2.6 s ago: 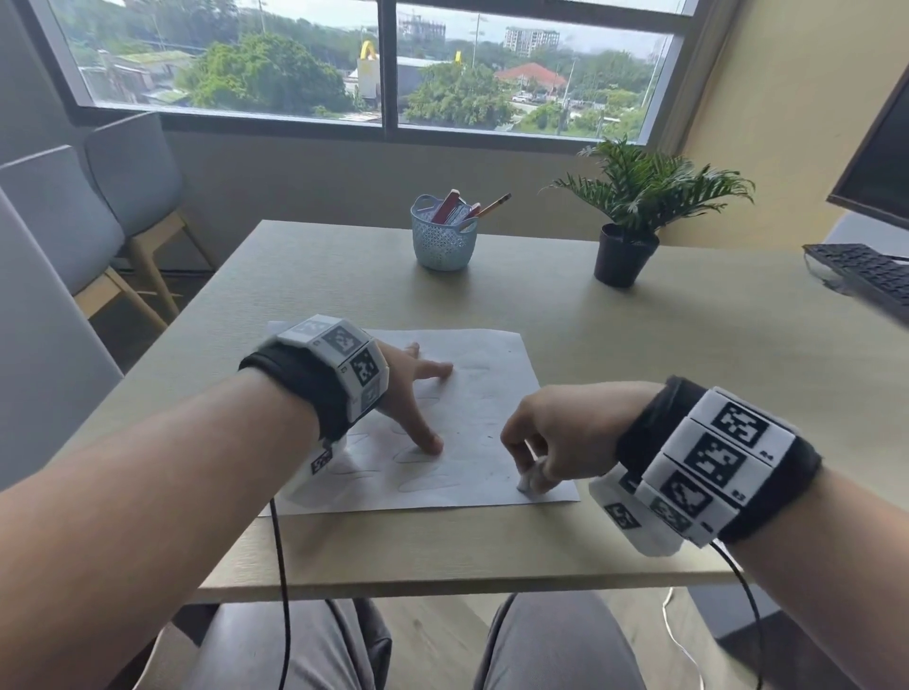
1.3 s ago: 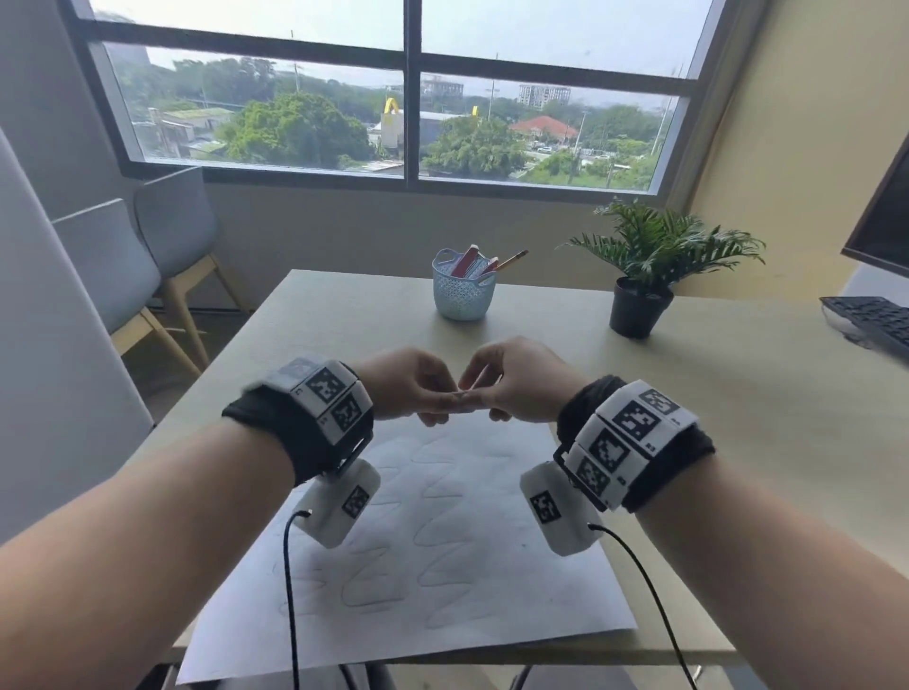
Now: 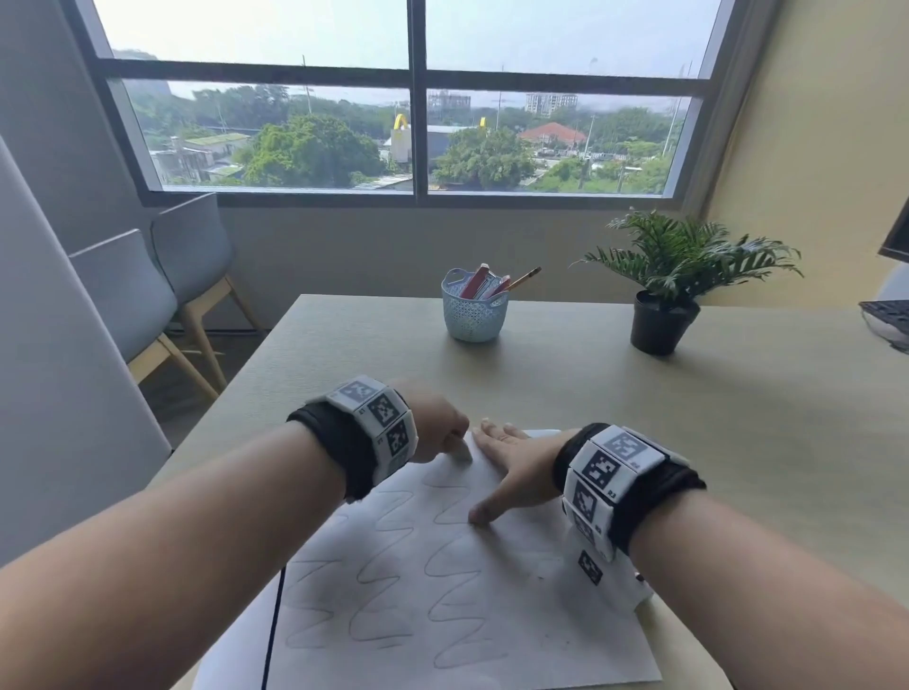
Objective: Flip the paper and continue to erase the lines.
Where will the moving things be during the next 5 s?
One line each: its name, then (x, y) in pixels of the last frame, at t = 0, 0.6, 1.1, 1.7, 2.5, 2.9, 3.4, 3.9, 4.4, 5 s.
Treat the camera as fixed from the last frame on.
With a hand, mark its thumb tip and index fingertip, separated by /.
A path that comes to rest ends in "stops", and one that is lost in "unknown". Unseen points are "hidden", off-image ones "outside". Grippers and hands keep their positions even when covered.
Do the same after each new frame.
small white eraser: (463, 454) (453, 463) (441, 471) (436, 461) (423, 471) (431, 478) (446, 499) (449, 492) (460, 478) (459, 507)
left hand: (462, 442)/(454, 436) (450, 451)/(448, 445) (444, 455)/(434, 452) (425, 444)/(431, 448) (415, 452)/(411, 457) (427, 461)/(417, 465) (444, 480)/(432, 480) (447, 472)/(440, 471) (458, 456)/(452, 457) (463, 488)/(455, 483)

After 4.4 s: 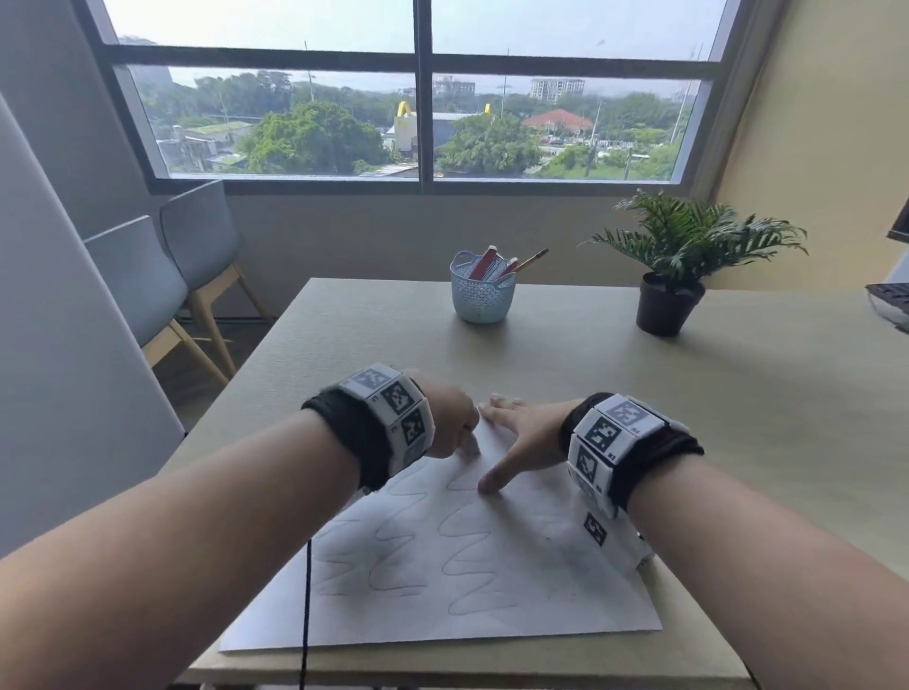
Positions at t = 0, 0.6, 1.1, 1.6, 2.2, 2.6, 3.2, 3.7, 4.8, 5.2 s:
white paper sheet with pencil lines: (450, 504) (450, 504) (453, 491) (451, 485) stops
small white eraser: (470, 448) (469, 475) (464, 468) (465, 460) (457, 454) (452, 456) (452, 473) (458, 447) (478, 450) (483, 459)
left hand: (468, 427)/(462, 430) (474, 457)/(466, 454) (458, 445)/(457, 447) (478, 452)/(457, 444) (468, 445)/(452, 435) (455, 446)/(440, 443) (457, 458)/(436, 457) (472, 444)/(444, 435) (492, 443)/(464, 437) (498, 454)/(471, 445)
right hand: (477, 486)/(482, 399) (478, 486)/(482, 399) (481, 488)/(480, 389) (484, 506)/(491, 405) (484, 507)/(490, 406) (481, 505)/(489, 405) (481, 505)/(489, 406) (488, 505)/(493, 406) stops

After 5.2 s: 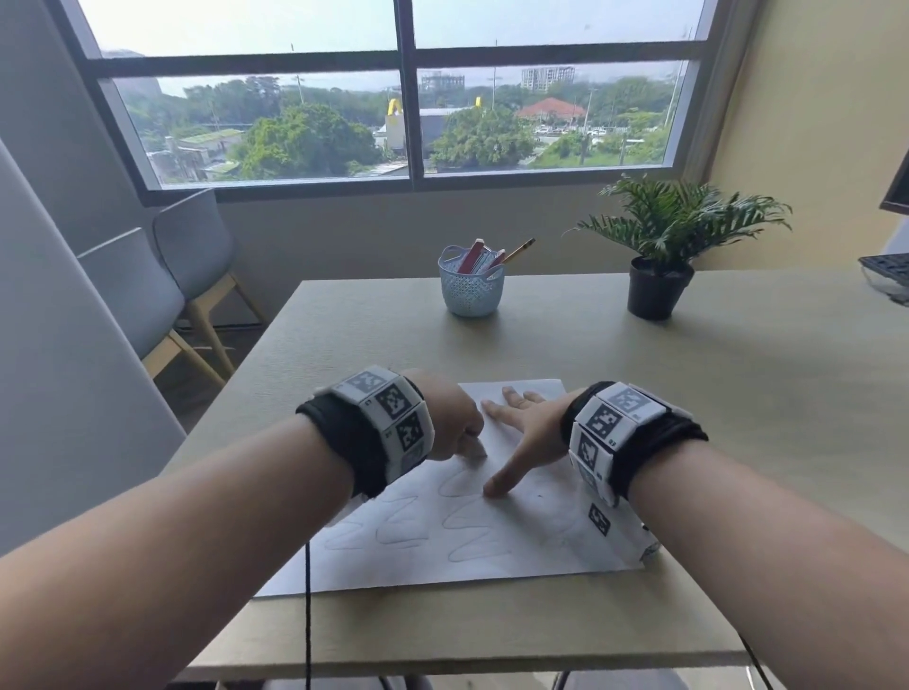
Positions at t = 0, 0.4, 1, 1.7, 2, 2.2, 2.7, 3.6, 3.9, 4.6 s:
small white eraser: (474, 451) (474, 457) (460, 463) (448, 484) (442, 490) (439, 465) (435, 485) (449, 472) (452, 480) (458, 476)
left hand: (488, 445)/(463, 437) (481, 446)/(461, 441) (469, 452)/(446, 447) (446, 466)/(433, 465) (439, 474)/(426, 471) (446, 460)/(423, 456) (433, 469)/(418, 473) (454, 461)/(430, 455) (454, 471)/(442, 463) (464, 464)/(444, 462)

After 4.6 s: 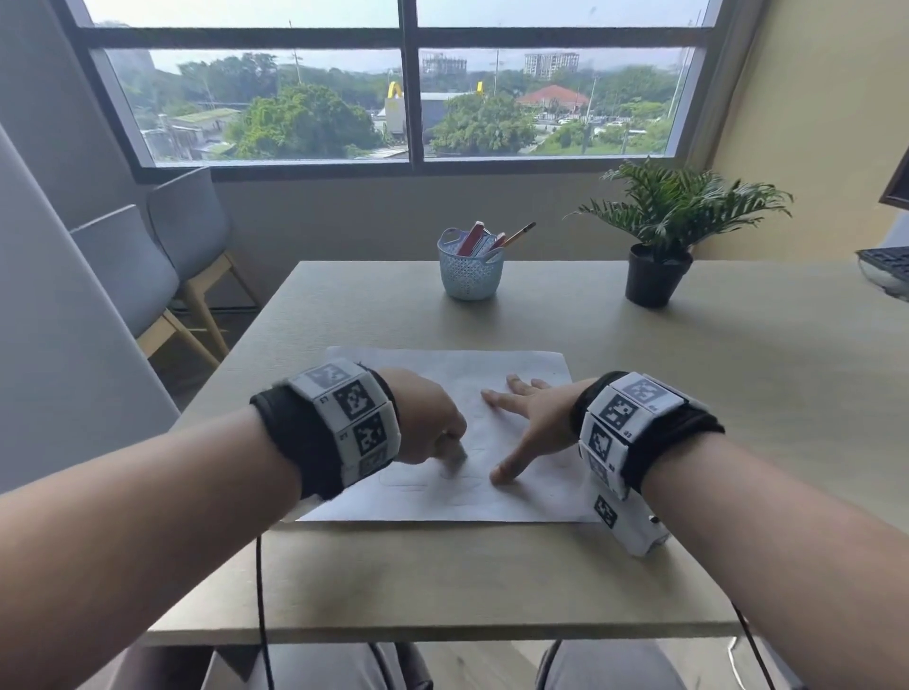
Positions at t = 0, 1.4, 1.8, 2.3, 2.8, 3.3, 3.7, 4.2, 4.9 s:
small white eraser: (454, 454) (473, 442) (457, 450) (439, 475) (438, 477) (452, 463) (454, 460) (458, 463) (472, 462)
left hand: (460, 442)/(441, 440) (478, 430)/(463, 426) (461, 440)/(446, 436) (437, 461)/(429, 459) (443, 465)/(418, 464) (453, 450)/(437, 452) (458, 448)/(437, 451) (459, 449)/(439, 447) (475, 450)/(456, 447)

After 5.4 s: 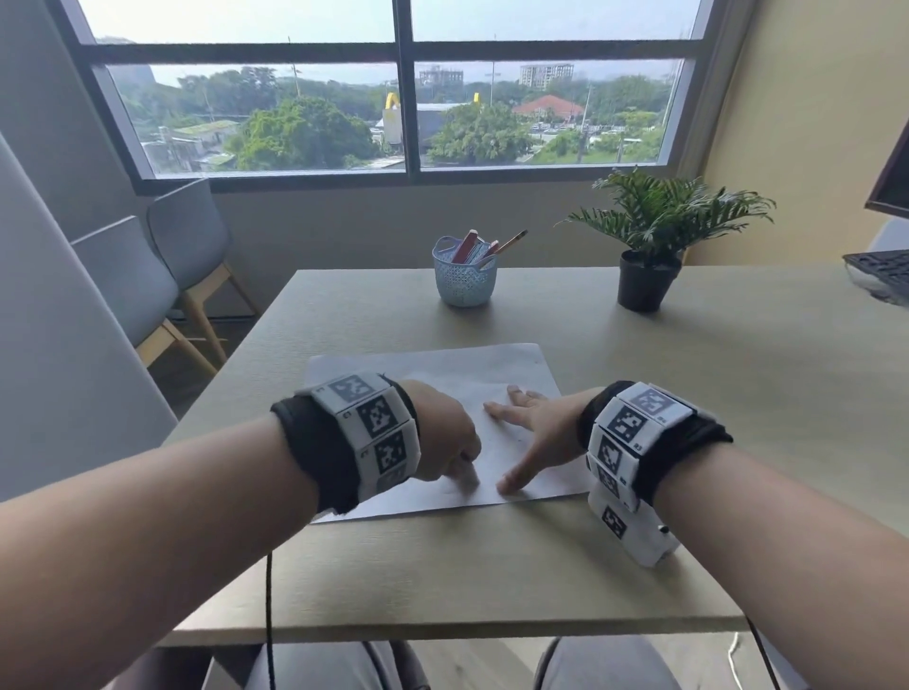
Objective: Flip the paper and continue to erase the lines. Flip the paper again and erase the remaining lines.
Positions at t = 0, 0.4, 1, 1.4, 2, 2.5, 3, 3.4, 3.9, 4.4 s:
white paper sheet with pencil lines: (433, 421) (448, 407) (444, 411) (444, 411) (444, 411) (444, 411) (444, 411) (444, 411) (444, 411) (445, 428)
small white eraser: (467, 479) (457, 465) (448, 455) (441, 462) (444, 462) (466, 456) (483, 478) (479, 480) (469, 390) (500, 392)
left hand: (465, 461)/(452, 459) (462, 452)/(450, 449) (446, 443)/(439, 443) (447, 453)/(430, 451) (449, 451)/(436, 448) (470, 447)/(456, 444) (486, 464)/(472, 462) (486, 470)/(473, 466) (474, 386)/(456, 375) (442, 386)/(438, 346)
right hand: (496, 488)/(487, 398) (489, 476)/(499, 391) (490, 475)/(499, 391) (491, 475)/(499, 391) (498, 484)/(498, 392) (497, 485)/(497, 391) (498, 487)/(494, 392) (498, 486)/(494, 392) (472, 400)/(466, 379) (499, 389)/(512, 400)

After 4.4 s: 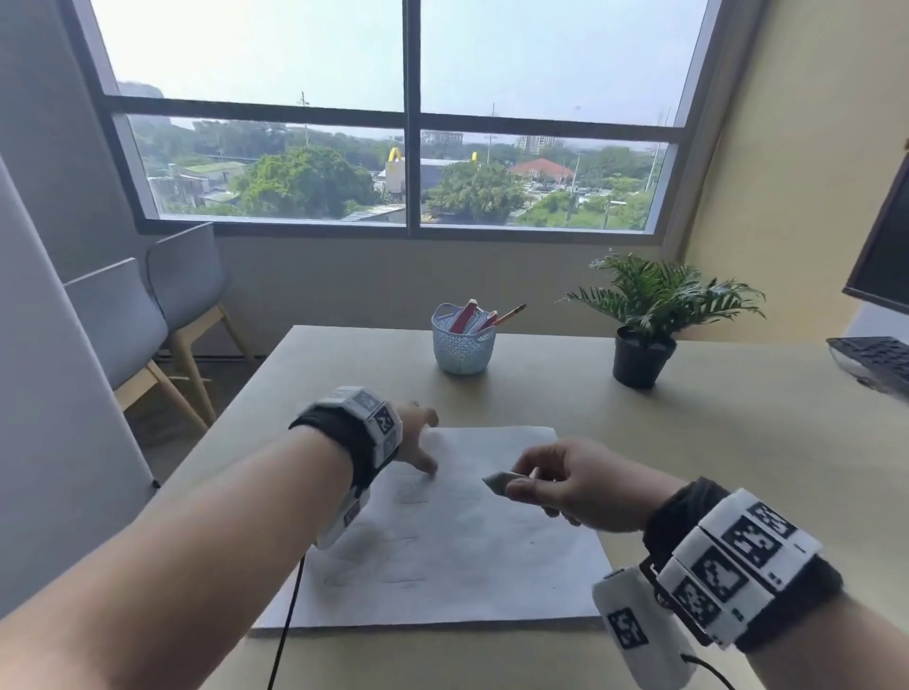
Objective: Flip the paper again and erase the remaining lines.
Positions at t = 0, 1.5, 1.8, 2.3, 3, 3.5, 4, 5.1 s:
white paper sheet with pencil lines: (439, 515) (459, 536) stops
small white eraser: (500, 484) (525, 440) (445, 496) (420, 512) (419, 513) (422, 531) (428, 527) (446, 523)
left hand: (437, 463)/(434, 418) (376, 494)/(388, 470) (386, 514)/(389, 456) (405, 552)/(422, 455) (406, 554)/(421, 463) (403, 556)/(419, 465) (406, 556)/(426, 464) (417, 560)/(439, 466)
right hand: (500, 481)/(512, 493) (514, 436)/(542, 441) (436, 494)/(461, 492) (415, 511)/(426, 499) (411, 512)/(416, 501) (412, 534)/(420, 519) (417, 533)/(425, 514) (435, 533)/(444, 521)

